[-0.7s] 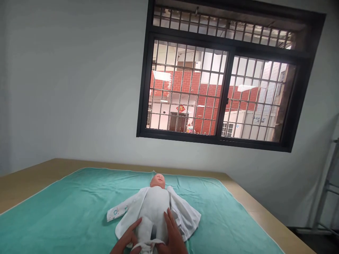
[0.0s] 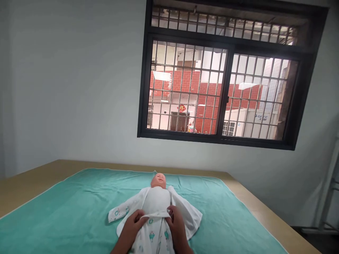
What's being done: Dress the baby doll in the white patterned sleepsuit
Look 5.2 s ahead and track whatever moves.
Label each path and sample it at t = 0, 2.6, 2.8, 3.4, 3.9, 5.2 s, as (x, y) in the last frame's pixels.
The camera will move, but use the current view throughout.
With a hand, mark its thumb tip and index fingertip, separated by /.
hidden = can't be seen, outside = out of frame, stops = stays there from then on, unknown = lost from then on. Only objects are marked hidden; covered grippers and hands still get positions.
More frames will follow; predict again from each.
white patterned sleepsuit pants: (154, 235) (154, 219) (154, 225) (151, 240) (155, 244) (153, 241)
left hand: (148, 212)/(144, 218) (142, 224)/(151, 213) (138, 225)/(149, 213) (144, 212)/(137, 210) (142, 214)/(140, 211) (144, 212)/(140, 213)
right hand: (167, 212)/(167, 208) (172, 225)/(172, 214) (171, 223)/(172, 216) (169, 208)/(176, 211) unknown

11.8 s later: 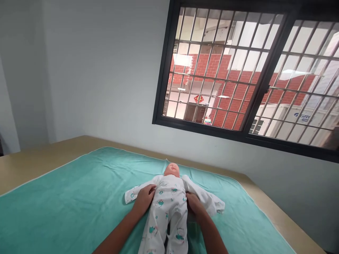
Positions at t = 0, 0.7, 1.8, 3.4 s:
left hand: (156, 190)/(158, 188) (156, 184)/(157, 190) (153, 193)/(158, 189) (160, 182)/(160, 183)

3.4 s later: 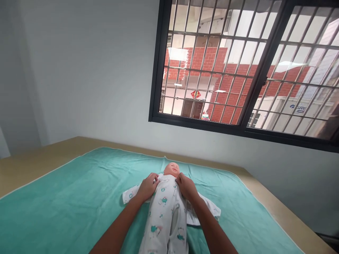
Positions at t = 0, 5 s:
white patterned sleepsuit pants: (166, 210) (165, 240)
left hand: (158, 181)/(158, 182) outside

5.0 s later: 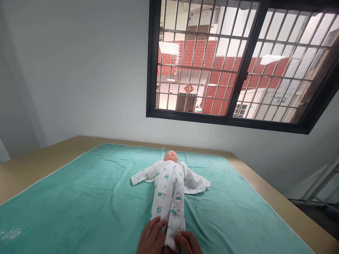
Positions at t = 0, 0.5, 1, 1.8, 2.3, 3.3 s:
white patterned sleepsuit pants: (169, 200) (168, 200) (170, 198) (167, 193) (163, 193) (166, 195)
left hand: (164, 240)/(166, 233) (155, 238)/(163, 230) (157, 221)/(160, 213) (153, 189)/(151, 197) (150, 191)/(145, 199) (147, 199)/(149, 190)

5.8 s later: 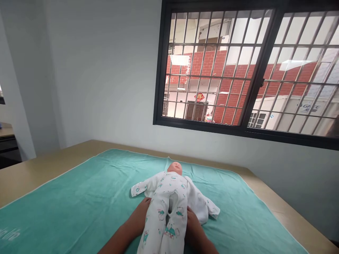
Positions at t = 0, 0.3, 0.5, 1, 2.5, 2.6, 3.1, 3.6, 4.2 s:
white patterned sleepsuit pants: (168, 210) (167, 212) (166, 212) (157, 234) stops
white long-sleeved sleepsuit top: (194, 198) (194, 198) (194, 198) (193, 201) (176, 191) (175, 191) (174, 191) (169, 192) (172, 192)
right hand: (172, 220)/(167, 221) (173, 223)/(169, 225) (176, 222)/(174, 225) (198, 223)/(192, 224) (168, 230)/(162, 215) (170, 231)/(163, 217) (172, 225)/(173, 213) (173, 227)/(170, 214) (174, 229)/(170, 208)

